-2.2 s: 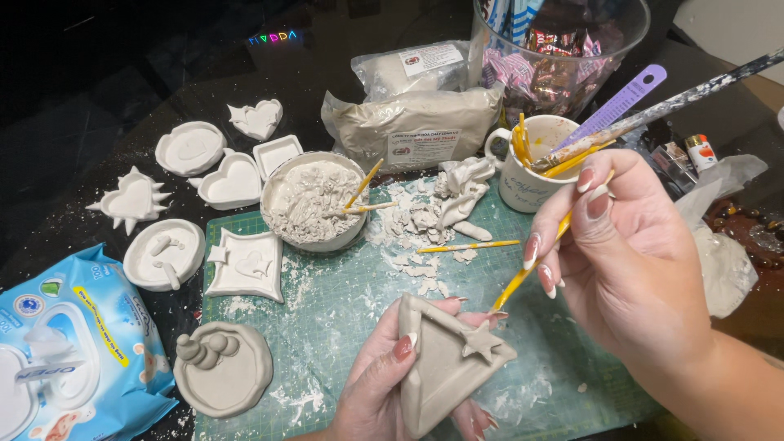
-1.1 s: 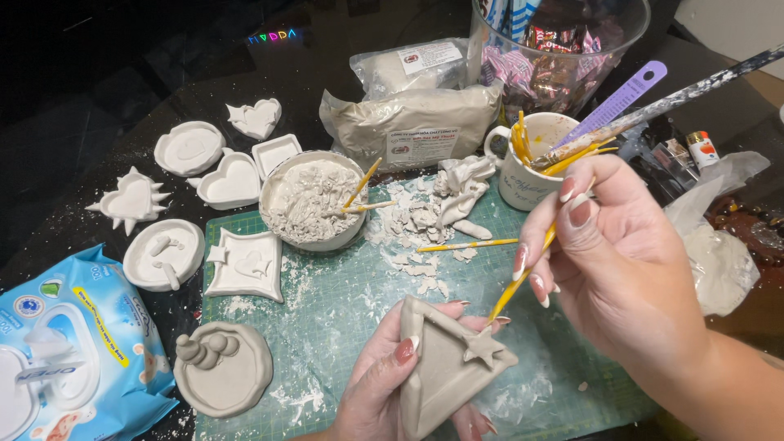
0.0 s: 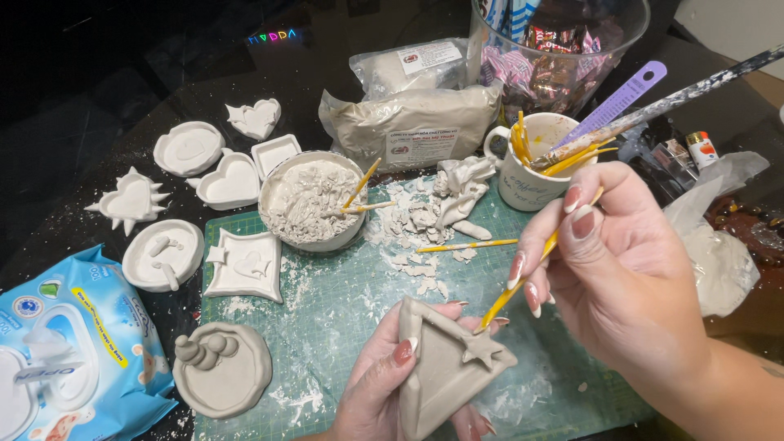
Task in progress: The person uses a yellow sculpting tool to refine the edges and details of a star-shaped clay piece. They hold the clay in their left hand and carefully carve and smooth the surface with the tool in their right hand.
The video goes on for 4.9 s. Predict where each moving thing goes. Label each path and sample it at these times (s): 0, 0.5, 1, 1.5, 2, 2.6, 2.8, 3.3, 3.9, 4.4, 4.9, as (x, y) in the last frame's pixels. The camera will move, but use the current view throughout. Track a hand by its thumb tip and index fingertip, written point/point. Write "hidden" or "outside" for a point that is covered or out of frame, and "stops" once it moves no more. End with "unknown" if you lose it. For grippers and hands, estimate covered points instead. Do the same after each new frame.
triangular clay dish with star: (446, 365) (445, 364) (445, 369) (444, 369) (447, 369) (447, 370) (446, 370) (446, 368) (439, 349) (438, 359) (445, 356)
yellow sculpting tool: (539, 257) (545, 257) (586, 282) (579, 321) (580, 319) (600, 319) (580, 329) (578, 329) (547, 238) (529, 254) (514, 249)
left hand: (413, 352)/(456, 309) (412, 352)/(455, 309) (428, 369)/(451, 313) (434, 381)/(452, 310) (436, 382)/(455, 312) (436, 384)/(453, 313) (439, 381)/(453, 316) (435, 378)/(452, 312) (402, 333)/(444, 298) (398, 334)/(447, 309) (391, 325)/(458, 301)
right hand: (573, 213)/(576, 216) (580, 214)/(582, 216) (638, 284)/(653, 264) (601, 344)/(603, 334) (605, 344)/(602, 336) (633, 334)/(654, 331) (585, 355)/(602, 358) (606, 355)/(598, 356) (584, 193)/(581, 186) (549, 207)/(554, 199) (526, 208)/(531, 194)

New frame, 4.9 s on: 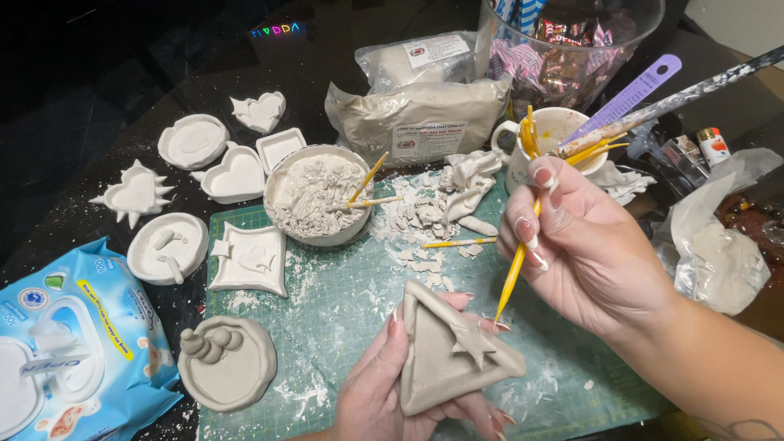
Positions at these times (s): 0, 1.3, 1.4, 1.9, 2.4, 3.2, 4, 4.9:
yellow sculpting tool: (524, 245) (518, 255) (518, 253) (518, 253) (514, 259) (527, 226) (523, 238) (520, 237)
left hand: (397, 321)/(464, 298) (401, 328)/(465, 300) (398, 325)/(464, 299) (397, 323)/(464, 298) (400, 327)/(466, 299) (407, 335)/(447, 293) (409, 343)/(446, 295) (410, 346)/(449, 300)
right hand: (537, 203)/(542, 189) (535, 219)/(541, 202) (540, 214)/(541, 197) (538, 213)/(541, 197) (534, 219)/(527, 201) (549, 193)/(552, 170) (548, 191)/(547, 174) (540, 192)/(540, 178)

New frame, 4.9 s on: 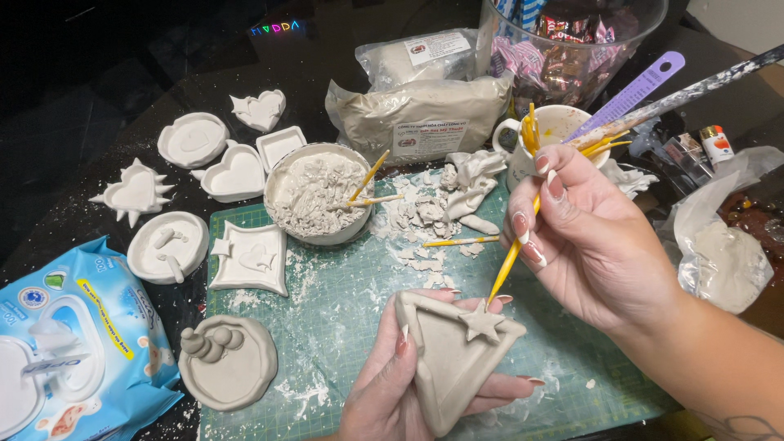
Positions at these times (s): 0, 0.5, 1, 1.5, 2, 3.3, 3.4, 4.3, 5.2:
triangular clay dish with star: (453, 352) (453, 352) (455, 352) (453, 352) (456, 355) (456, 357) (455, 357) (457, 358) (463, 365)
yellow sculpting tool: (522, 235) (535, 231) (524, 237) (536, 231) (535, 228) (539, 240) (541, 234) (525, 246) (524, 252)
left hand: (411, 345)/(450, 298) (412, 350)/(445, 296) (414, 349)/(447, 298) (412, 349)/(448, 300) (421, 356)/(450, 305) (421, 356)/(449, 305) (421, 355)/(449, 308) (411, 342)/(464, 302) (418, 346)/(469, 316)
right hand: (543, 189)/(543, 175) (558, 180)/(560, 163) (545, 188)/(543, 176) (566, 177)/(567, 161) (567, 179)/(565, 165) (568, 191)/(570, 184) (578, 182)/(581, 173) (540, 198)/(534, 179) (537, 205)/(527, 181)

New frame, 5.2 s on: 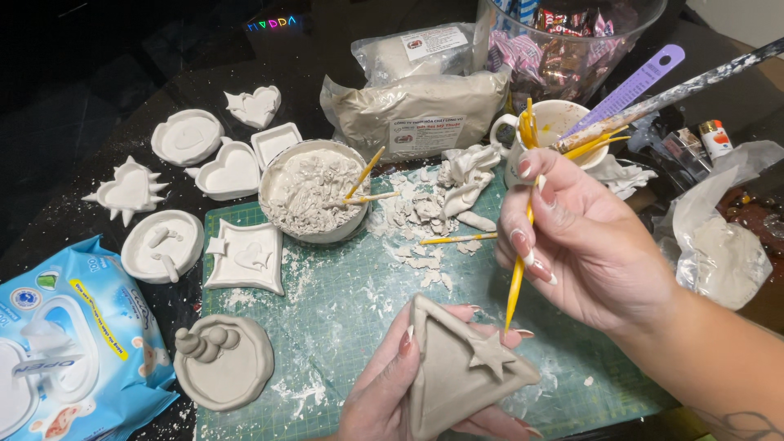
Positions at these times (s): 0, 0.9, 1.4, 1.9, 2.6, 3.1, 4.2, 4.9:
triangular clay dish with star: (461, 366) (462, 366) (456, 356) (473, 362) (483, 338) (457, 332) stops
yellow sculpting tool: (522, 251) (524, 247) (544, 218) (559, 228) (584, 219) (587, 250) (527, 288) (529, 278)
left hand: (415, 347)/(466, 316) (414, 350)/(466, 319) (413, 355)/(456, 303) (423, 329)/(498, 301) (460, 391)/(494, 318) (407, 299)/(493, 294) (408, 300)/(496, 313) (414, 304)/(493, 306)
right hand: (535, 203)/(524, 179) (539, 197)/(536, 175) (567, 179)/(544, 117) (580, 180)/(538, 121) (621, 147)/(618, 142) (630, 205)/(630, 170) (556, 257)/(580, 225) (555, 248)/(579, 216)

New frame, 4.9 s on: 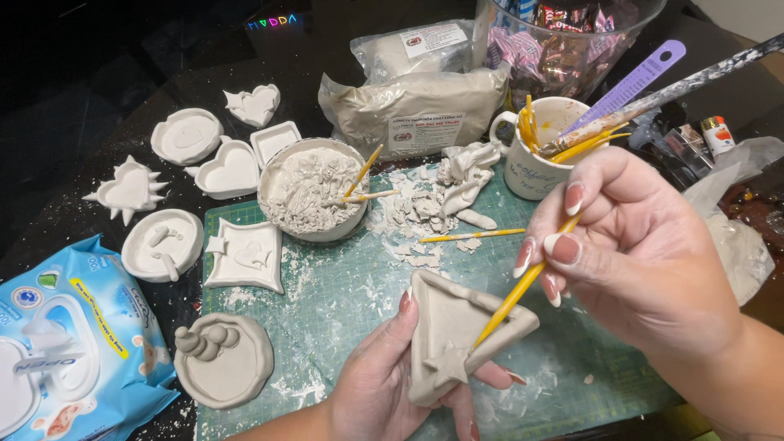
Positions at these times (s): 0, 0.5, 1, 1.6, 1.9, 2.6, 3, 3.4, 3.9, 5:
triangular clay dish with star: (461, 331) (461, 331) (460, 331) (462, 332) (461, 331) (461, 331) (460, 332) (460, 331) (460, 331) (448, 297)
yellow sculpting tool: (530, 277) (534, 274) (532, 283) (525, 294) (533, 286) (530, 289) (530, 303) (531, 303) (531, 308) (587, 208)
left hand: (415, 302)/(494, 305) (415, 299)/(502, 305) (414, 301)/(503, 307) (414, 303)/(488, 312) (412, 303)/(498, 307) (413, 305)/(494, 312) (412, 308)/(496, 312) (413, 308)/(499, 312) (413, 307)/(496, 314) (438, 341)/(453, 260)
right hand: (557, 246)/(581, 214) (562, 242)/(588, 208) (560, 254)/(582, 218) (552, 264)/(575, 228) (567, 253)/(592, 217) (559, 258)/(586, 222) (560, 266)/(589, 235) (562, 268)/(588, 237) (564, 273)/(592, 244) (628, 187)/(618, 103)

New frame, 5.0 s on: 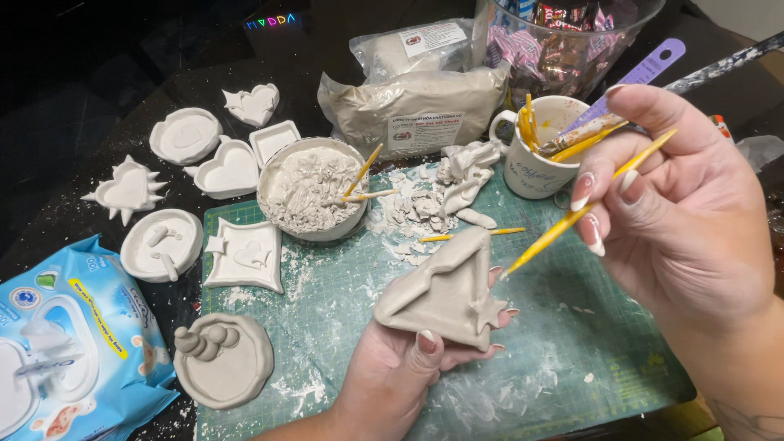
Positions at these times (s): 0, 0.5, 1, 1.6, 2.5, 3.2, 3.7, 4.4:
triangular clay dish with star: (447, 295) (452, 308) (457, 316) (460, 317) (461, 319) (463, 320) (464, 321) (461, 313)
yellow sculpting tool: (586, 206) (566, 219) (553, 240) (552, 245) (557, 250) (559, 246) (563, 246) (589, 217)
left hand: (437, 339)/(452, 258) (450, 373)/(452, 292) (461, 387)/(456, 289) (464, 390)/(458, 292) (468, 396)/(462, 294) (474, 396)/(461, 300) (466, 392)/(466, 295) (431, 346)/(480, 278)
right hand: (626, 184)/(617, 100) (586, 202)/(570, 152) (569, 228)/(560, 185) (558, 238)/(560, 200) (559, 247)/(569, 210) (557, 243)/(569, 206) (561, 238)/(572, 205) (617, 195)/(611, 162)

